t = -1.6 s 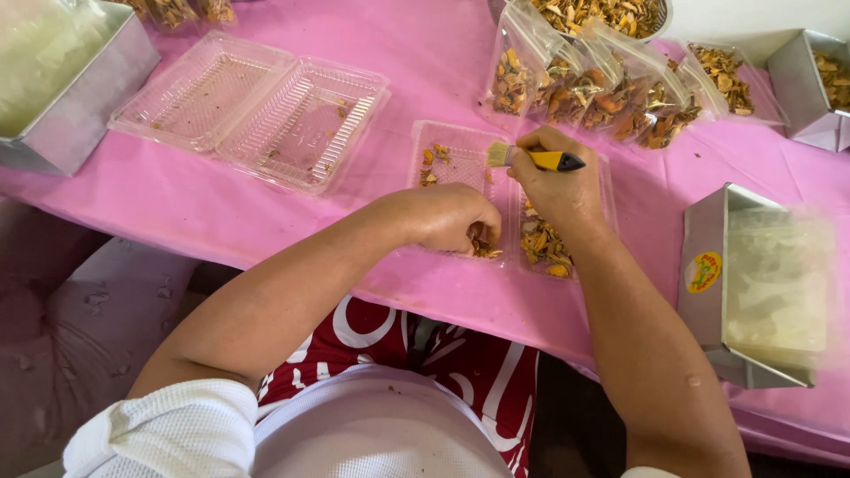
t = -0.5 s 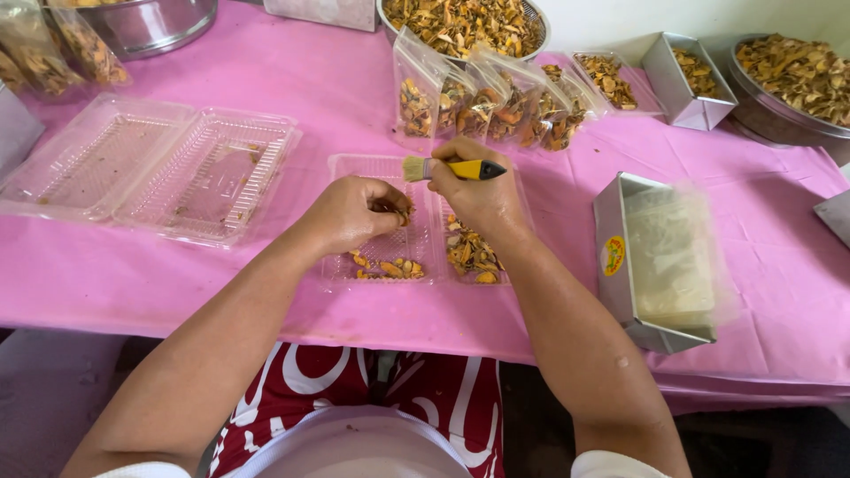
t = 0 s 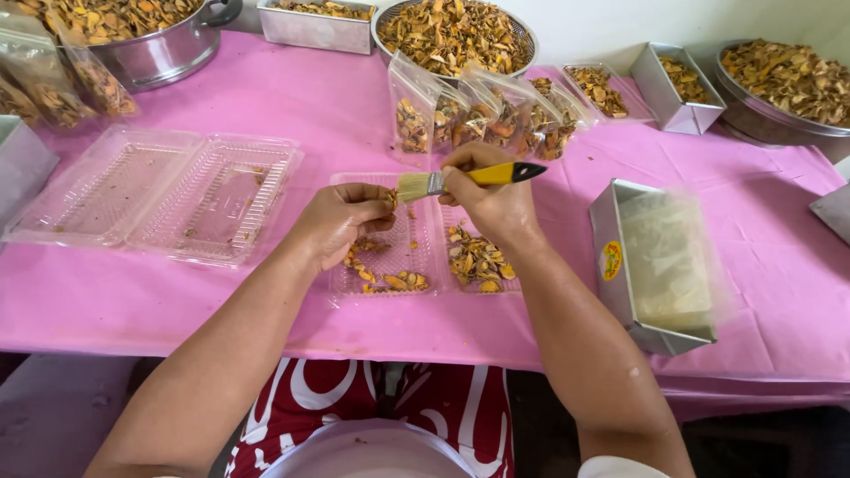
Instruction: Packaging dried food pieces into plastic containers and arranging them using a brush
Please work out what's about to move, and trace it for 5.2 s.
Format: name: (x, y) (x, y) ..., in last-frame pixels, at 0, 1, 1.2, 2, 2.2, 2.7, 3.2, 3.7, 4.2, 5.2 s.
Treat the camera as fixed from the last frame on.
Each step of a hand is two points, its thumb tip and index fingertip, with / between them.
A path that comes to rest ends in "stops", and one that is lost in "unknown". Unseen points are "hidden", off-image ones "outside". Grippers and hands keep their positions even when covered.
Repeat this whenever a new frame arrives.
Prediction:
yellow-handled paintbrush: (471, 178) (464, 185) (473, 178) (478, 165) (490, 164) (513, 180) (542, 177) (517, 185) (543, 176) (544, 176)
pinch of dried orange food pieces: (389, 199) (390, 206) (389, 202) (426, 216) (450, 217) (430, 177) (446, 195) (432, 199) (450, 188) (452, 187)
left hand: (392, 205)/(391, 197) (387, 207)/(388, 198) (390, 207)/(389, 199) (429, 226)/(426, 211) (458, 230)/(464, 215) (434, 180)/(432, 170) (447, 198)/(445, 193) (439, 190)/(436, 181) (455, 190)/(451, 182) (452, 182)/(450, 177)
right hand: (444, 171)/(439, 167) (439, 180)/(436, 178) (449, 169)/(442, 168) (464, 154)/(462, 146) (476, 149)/(476, 142) (492, 173)/(491, 169) (530, 164)/(523, 164) (502, 175)/(499, 169) (521, 165)/(512, 158) (529, 164)/(523, 159)

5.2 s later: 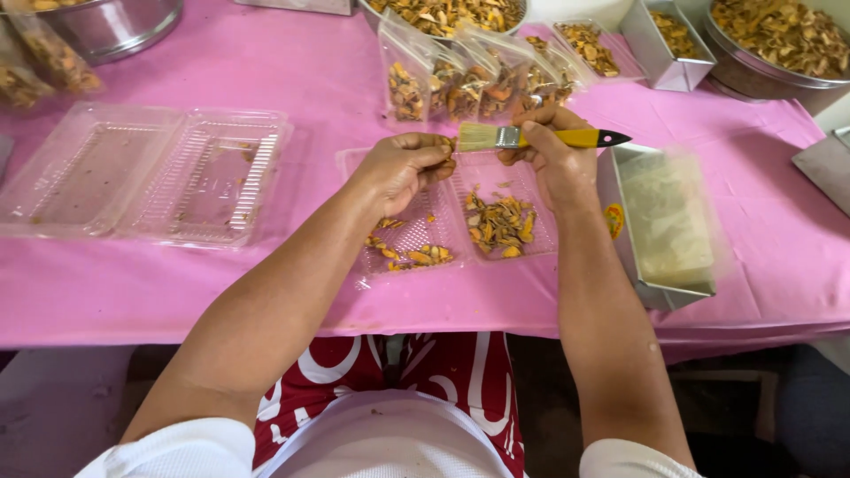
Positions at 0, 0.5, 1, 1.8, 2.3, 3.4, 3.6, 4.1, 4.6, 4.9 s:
yellow-handled paintbrush: (542, 138) (536, 147) (530, 150) (569, 127) (506, 167) (462, 197) (475, 171) (487, 144) (511, 116) (506, 121)
small clear plastic clamshell container: (452, 210) (452, 210) (452, 210) (452, 210) (452, 210) (452, 210) (452, 210) (428, 219) (445, 216) (442, 217)
pinch of dried orange food pieces: (448, 154) (449, 154) (447, 157) (503, 180) hidden hidden hidden hidden hidden hidden
left hand: (448, 149)/(444, 144) (451, 150)/(447, 143) (449, 154)/(445, 147) (508, 176)/(510, 179) (474, 234)/(466, 224) (381, 248)/(390, 232) (379, 243)/(386, 239) (379, 289)/(409, 246) (366, 262)/(407, 249) (369, 261)/(382, 237)
right hand: (526, 126)/(519, 121) (514, 138)/(507, 131) (507, 142)/(500, 134) (555, 113)/(551, 114) (505, 178)/(481, 160) (471, 191)/(469, 186) (484, 171)/(474, 164) (485, 148)/(482, 134) (509, 134)/(510, 121) (506, 136)/(507, 125)

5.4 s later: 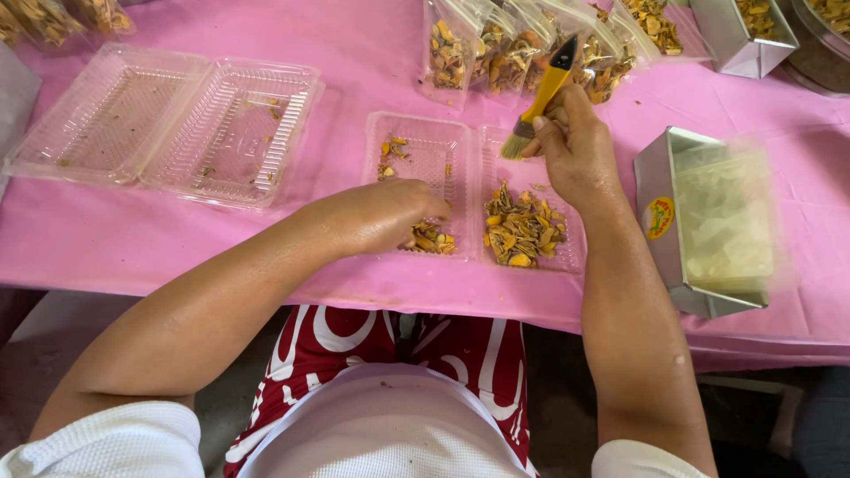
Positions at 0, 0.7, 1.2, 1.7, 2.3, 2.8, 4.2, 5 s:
yellow-handled paintbrush: (541, 98) (542, 98) (576, 101) (538, 152) (595, 129) (623, 112) (484, 176) (484, 176)
pinch of dried orange food pieces: (429, 236) (438, 251) (438, 183) (431, 141) (441, 128) (526, 210) hidden hidden
left hand: (407, 223)/(457, 220) (430, 267)/(450, 257) (440, 198)/(446, 186) (439, 146)/(433, 143) (444, 136)/(449, 126) (526, 214)/(508, 227) (390, 212)/(388, 216) (432, 201)/(440, 206)
right hand: (542, 122)/(539, 110) (543, 119)/(544, 102) (559, 114)/(579, 88) (508, 151)/(500, 140) (561, 138)/(564, 124) (597, 100)/(602, 96) (491, 193)/(451, 182) (498, 185)/(456, 178)

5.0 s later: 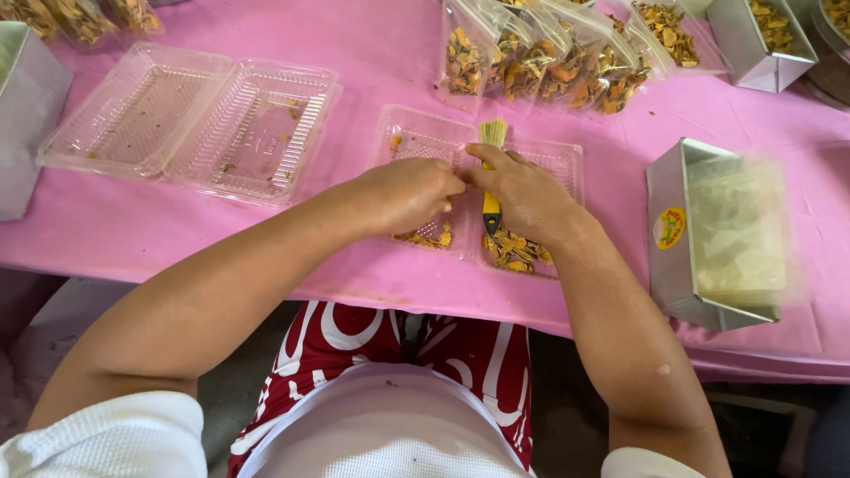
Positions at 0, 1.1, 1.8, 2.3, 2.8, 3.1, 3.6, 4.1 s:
yellow-handled paintbrush: (491, 179) (491, 179) (491, 179) (491, 179) (502, 180) (519, 186) (506, 193) (505, 251)
left hand: (444, 204)/(452, 209) (428, 192)/(449, 197) (395, 162)/(435, 164) (396, 174)/(399, 183) (388, 181)/(396, 182) (388, 179)/(399, 185) (381, 188)/(396, 187) (389, 188)/(398, 194)
right hand: (509, 191)/(468, 182) (517, 193)/(482, 169) unknown

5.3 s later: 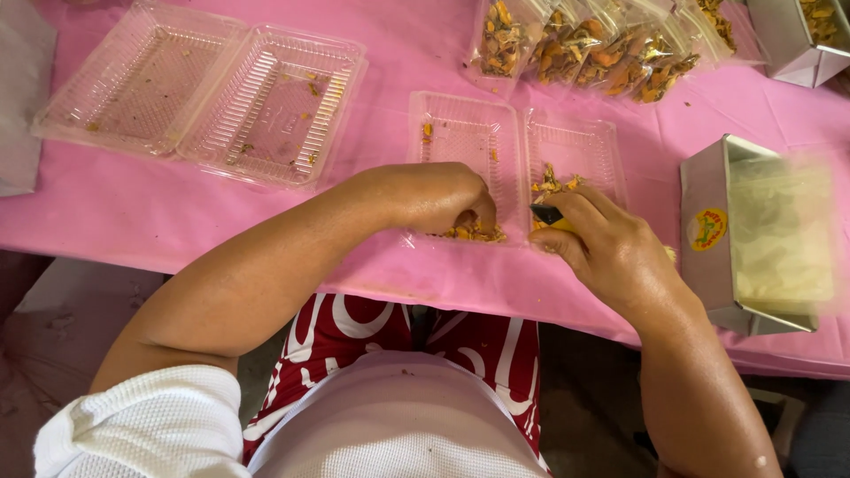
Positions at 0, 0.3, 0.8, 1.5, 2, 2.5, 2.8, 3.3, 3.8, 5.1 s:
yellow-handled paintbrush: (600, 234) (611, 236) (581, 249) (620, 214) (622, 117) (577, 141) (586, 130) (645, 105) (687, 91) (479, 112)
pinch of dried orange food pieces: (471, 228) (480, 227) (475, 228) (478, 240) (474, 171) (471, 137) (475, 139) (483, 121) (568, 180) hidden
left hand: (468, 231)/(482, 236) (455, 221)/(505, 238) (468, 236)/(485, 242) (455, 235)/(474, 254) (466, 188)/(482, 173) (479, 152)/(477, 136) (484, 147)/(481, 134) (482, 135)/(489, 124) (571, 179)/(576, 171) (432, 195)/(432, 138)
right hand: (528, 236)/(539, 201) (544, 234)/(557, 219) (514, 251)/(518, 227) (573, 213)/(584, 196) (645, 81)/(655, 88) (623, 97)/(614, 110) (646, 89)/(629, 105) (698, 64)/(676, 89) (751, 53)/(726, 74) (481, 105)/(480, 104)

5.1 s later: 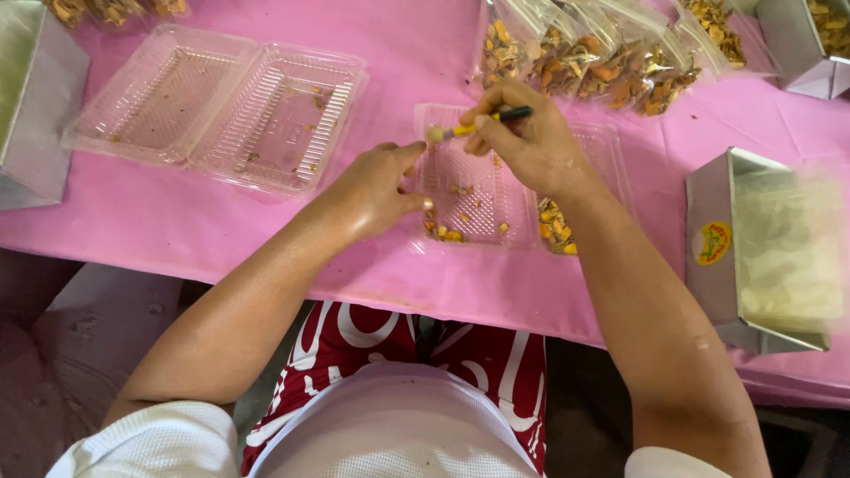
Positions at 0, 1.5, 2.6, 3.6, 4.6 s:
yellow-handled paintbrush: (478, 125) (527, 199) (529, 147) (502, 132) (496, 133)
left hand: (433, 205)/(434, 150) (433, 208)/(419, 150) (430, 192)/(427, 129) (452, 218)/(465, 233) (440, 232)/(453, 243)
right hand: (480, 118)/(479, 117) (530, 204)/(521, 145) (532, 125)/(527, 102) (499, 128)/(501, 122) (501, 129)/(502, 109)

